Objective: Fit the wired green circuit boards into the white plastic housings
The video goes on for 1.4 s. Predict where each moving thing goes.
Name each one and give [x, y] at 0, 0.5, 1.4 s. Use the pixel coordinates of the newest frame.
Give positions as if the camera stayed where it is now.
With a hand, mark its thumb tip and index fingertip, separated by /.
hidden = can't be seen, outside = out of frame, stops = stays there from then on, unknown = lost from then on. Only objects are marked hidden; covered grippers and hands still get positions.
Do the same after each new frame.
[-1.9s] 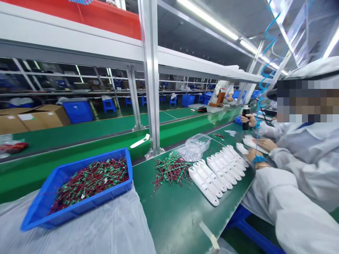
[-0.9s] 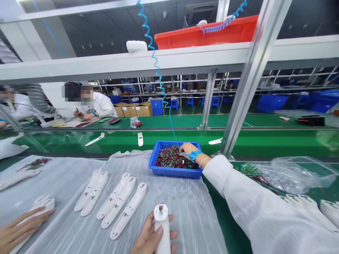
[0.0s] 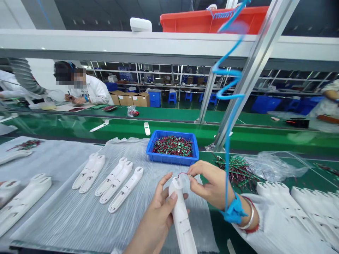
white plastic housing: [182, 219] [180, 227] [170, 226]
wired green circuit board: [188, 175] [181, 185] [183, 195]
left hand: [176, 189]/[169, 174] [176, 197]/[170, 179] [177, 199]/[184, 189]
right hand: [192, 176]/[191, 180] [185, 186]/[182, 188] [184, 199]/[194, 179]

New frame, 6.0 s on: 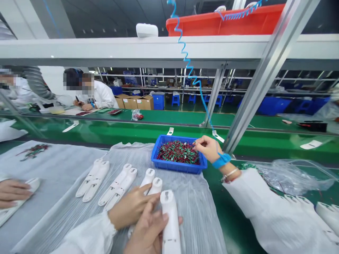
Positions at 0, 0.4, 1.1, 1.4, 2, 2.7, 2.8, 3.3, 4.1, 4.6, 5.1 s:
white plastic housing: [171, 227] [186, 231] [188, 248] [186, 246] outside outside outside [206, 252] [287, 223] hidden hidden
white plastic housing: hidden hidden hidden hidden [183, 195] [183, 195] [183, 195] [183, 195] [181, 193] [181, 223] [168, 236]
wired green circuit board: [194, 144] [199, 183] [192, 202] [192, 203] [201, 215] [205, 214] [208, 215] [213, 217] hidden hidden hidden
left hand: [161, 197]/[162, 202] [185, 203]/[176, 189] [189, 227]/[186, 207] [188, 227]/[188, 208] [193, 237]/[196, 218] [203, 237]/[200, 216] [204, 238]/[202, 216] [206, 236]/[205, 221] [183, 196]/[179, 181] [194, 219]/[178, 185] [173, 224]/[159, 202]
right hand: [195, 144]/[196, 146] [204, 188]/[199, 184] [204, 217]/[194, 211] [207, 225]/[197, 222] [202, 220]/[217, 198] [208, 221]/[226, 205] [211, 224]/[227, 205] [217, 220]/[221, 202] [267, 187]/[270, 184] [213, 159]/[212, 158] [188, 150]/[187, 149]

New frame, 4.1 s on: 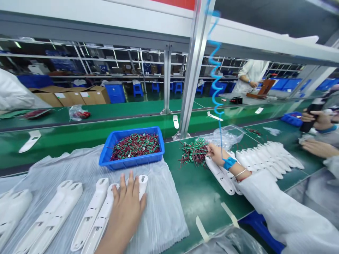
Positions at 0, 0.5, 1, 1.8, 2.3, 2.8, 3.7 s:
white plastic housing: [220, 175] hidden hidden hidden [194, 188] stops
white plastic housing: [141, 189] [125, 228] [118, 246] [145, 236] [144, 243] [145, 244] [136, 243]
wired green circuit board: hidden hidden hidden [164, 177] [164, 195] [153, 191] [155, 204]
left hand: [142, 191]/[138, 177] [137, 217]/[128, 186] [120, 232]/[111, 212] [149, 209]/[142, 184] [150, 218]/[143, 189] [154, 223]/[150, 193] [150, 227]/[154, 201]
right hand: [209, 154]/[210, 152] [167, 145]/[166, 145] [145, 142]/[143, 142] [172, 176]/[167, 172] [171, 195]/[161, 199] [162, 200]/[149, 198] [156, 211]/[163, 190]

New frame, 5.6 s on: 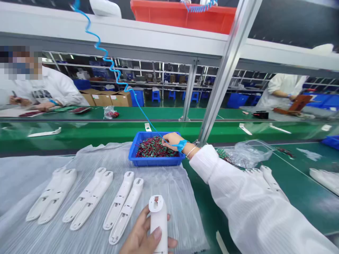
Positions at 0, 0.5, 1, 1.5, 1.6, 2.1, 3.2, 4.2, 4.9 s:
white plastic housing: hidden hidden [155, 223] [158, 221] [158, 220] [160, 212] [164, 225] [174, 229] [235, 197]
white plastic housing: hidden hidden hidden hidden hidden hidden [152, 184] [152, 184] [163, 195]
wired green circuit board: hidden hidden [165, 135] [168, 138] [169, 139] [164, 169] [171, 189] [183, 195] hidden
right hand: [163, 145]/[164, 145] [159, 139]/[161, 140] [167, 136]/[164, 134] [170, 139]/[167, 140] [170, 140]/[168, 141] [172, 171]/[162, 171] [172, 194]/[177, 171] [185, 198]/[193, 181] [220, 173]/[220, 172]

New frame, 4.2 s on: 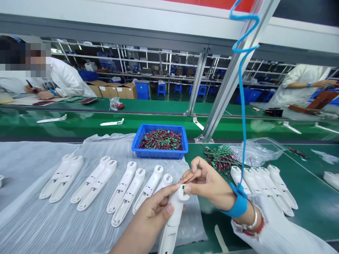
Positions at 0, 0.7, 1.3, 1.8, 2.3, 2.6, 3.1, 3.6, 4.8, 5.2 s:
white plastic housing: [173, 220] [238, 194] hidden hidden hidden [230, 186] stops
white plastic housing: [164, 184] [164, 186] [158, 218] [156, 210] [169, 218] [176, 222] [180, 225] [177, 225] [185, 217] [187, 218]
wired green circuit board: hidden hidden hidden [172, 135] [190, 166] [186, 179] [185, 188] [187, 195] [191, 216] [193, 216]
left hand: [177, 204]/[181, 187] [163, 189]/[161, 175] [170, 207]/[160, 188] [158, 192]/[153, 181] unknown
right hand: [185, 191]/[195, 175] [223, 169]/[223, 168] [173, 143]/[173, 144] [173, 137]/[173, 138] [197, 168]/[189, 165] [189, 183]/[186, 181] [193, 193]/[189, 192] [190, 197]/[196, 190] [191, 220]/[182, 203] [194, 220]/[187, 203]

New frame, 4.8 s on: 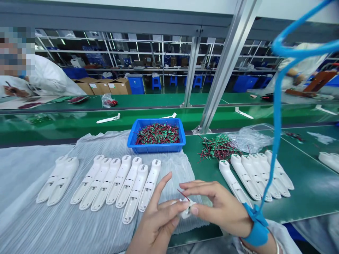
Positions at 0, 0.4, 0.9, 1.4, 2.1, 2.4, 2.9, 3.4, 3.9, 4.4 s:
white plastic housing: [183, 210] [185, 211] [219, 198] [220, 187] [220, 187] [220, 187] [220, 187] hidden hidden hidden
white plastic housing: [150, 185] [150, 185] [150, 185] [157, 178] [155, 216] [156, 216] [154, 210] [166, 212] [167, 221] [166, 204]
wired green circuit board: [190, 208] [192, 208] [217, 170] [212, 159] hidden hidden hidden hidden hidden hidden
wired green circuit board: hidden hidden hidden hidden hidden hidden [171, 124] [175, 166] [171, 180] [172, 182]
left hand: [178, 215]/[189, 202] [180, 215]/[191, 203] [164, 187]/[163, 169] [156, 185]/[157, 172] [153, 187]/[154, 187] [155, 188]/[155, 191] [154, 180]/[154, 174] [165, 181]/[163, 171] [172, 194]/[170, 179] [169, 194]/[173, 183]
right hand: [189, 212]/[181, 196] [193, 212]/[184, 196] [215, 171]/[208, 170] [206, 142]/[202, 141] [166, 133]/[167, 130] [165, 132]/[167, 130] [171, 124]/[168, 123] [180, 168]/[176, 167] [176, 185]/[172, 183] [170, 190]/[178, 173]

